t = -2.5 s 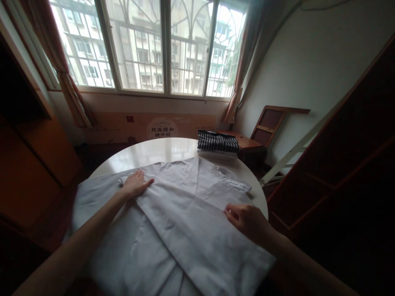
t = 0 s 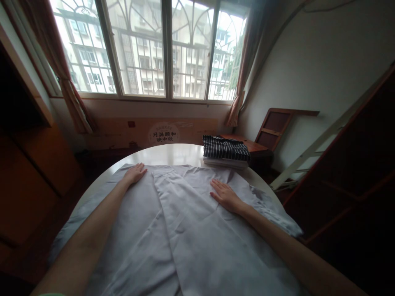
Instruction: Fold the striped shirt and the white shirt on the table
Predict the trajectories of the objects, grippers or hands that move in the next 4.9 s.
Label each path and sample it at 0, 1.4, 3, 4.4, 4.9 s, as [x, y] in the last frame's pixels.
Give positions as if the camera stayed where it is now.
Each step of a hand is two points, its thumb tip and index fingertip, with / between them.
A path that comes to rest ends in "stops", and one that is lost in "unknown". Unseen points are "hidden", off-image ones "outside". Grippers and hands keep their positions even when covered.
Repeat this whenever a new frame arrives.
white shirt: [173, 224] [174, 220] [179, 234] [182, 236] [184, 238]
left hand: [145, 170]/[143, 165] [129, 171]/[134, 166] [99, 206]/[101, 207] [199, 175]/[202, 174] [198, 183]/[202, 181]
right hand: [211, 193]/[210, 183] [225, 171]/[221, 169] [255, 195]/[249, 195] [196, 198]/[191, 194] unknown

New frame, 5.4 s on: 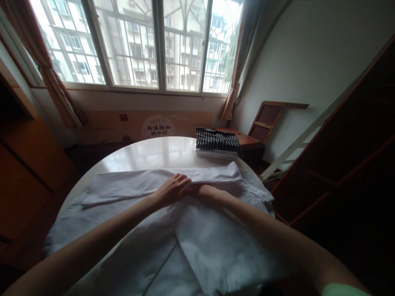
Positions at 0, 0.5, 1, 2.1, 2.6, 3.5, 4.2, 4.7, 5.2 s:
left hand: [184, 191]/[192, 184] [155, 192]/[165, 183] [151, 183]/[155, 181] [145, 196]/[156, 188] [91, 200]/[112, 184] [89, 193]/[105, 183] [89, 193]/[103, 183] unknown
right hand: [188, 191]/[186, 187] [208, 190]/[212, 193] [208, 188]/[210, 190] unknown

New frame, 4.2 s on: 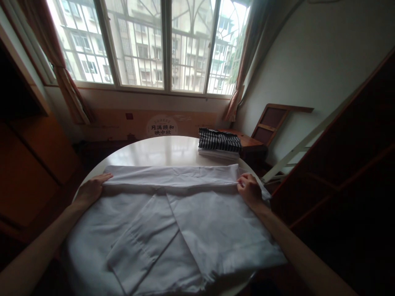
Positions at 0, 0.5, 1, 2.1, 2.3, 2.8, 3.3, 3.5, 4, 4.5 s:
white shirt: [172, 217] [171, 215] [172, 214] [172, 214] [172, 215] [174, 211] [176, 207] stops
right hand: [241, 183]/[237, 184] [240, 165]/[239, 171] unknown

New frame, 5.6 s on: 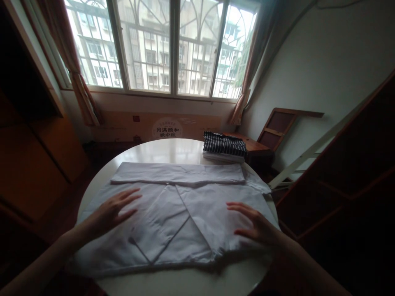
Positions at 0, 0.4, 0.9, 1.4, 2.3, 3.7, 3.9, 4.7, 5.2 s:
white shirt: [179, 210] [177, 208] [173, 215] [177, 197] stops
left hand: [132, 214]/[141, 198] [123, 247]/[144, 239] unknown
right hand: [237, 229]/[228, 208] [254, 238]/[237, 230] [281, 239]/[278, 247] [244, 186]/[244, 182] [253, 175]/[249, 184] [237, 169]/[237, 169] [236, 170]/[237, 172] [245, 166]/[247, 166] [267, 208]/[273, 211]

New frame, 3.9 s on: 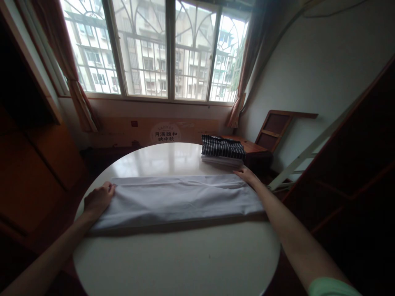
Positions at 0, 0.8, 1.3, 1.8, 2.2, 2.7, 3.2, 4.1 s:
left hand: [114, 186]/[111, 189] [114, 186]/[111, 190] [115, 187]/[110, 190] [114, 187]/[110, 190] [114, 186]/[111, 189] [115, 185]/[112, 189] [161, 187]/[164, 179] [133, 190]/[131, 182]
right hand: [235, 173]/[236, 175] [244, 168]/[245, 169] [268, 210]/[274, 214] [268, 208]/[272, 211] [269, 209]/[269, 204] [269, 207]/[273, 208] [211, 190]/[206, 186] [206, 196]/[205, 185]

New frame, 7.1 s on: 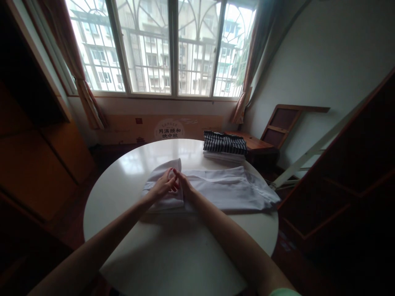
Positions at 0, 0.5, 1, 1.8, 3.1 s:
left hand: [179, 178]/[176, 170] [159, 168]/[158, 163] [153, 168]/[155, 169] [159, 174]/[162, 176] [165, 177]/[159, 170]
right hand: [171, 172]/[170, 179] [171, 176]/[172, 175] [177, 175]/[175, 177] [181, 181]/[186, 185] [191, 181]/[194, 184]

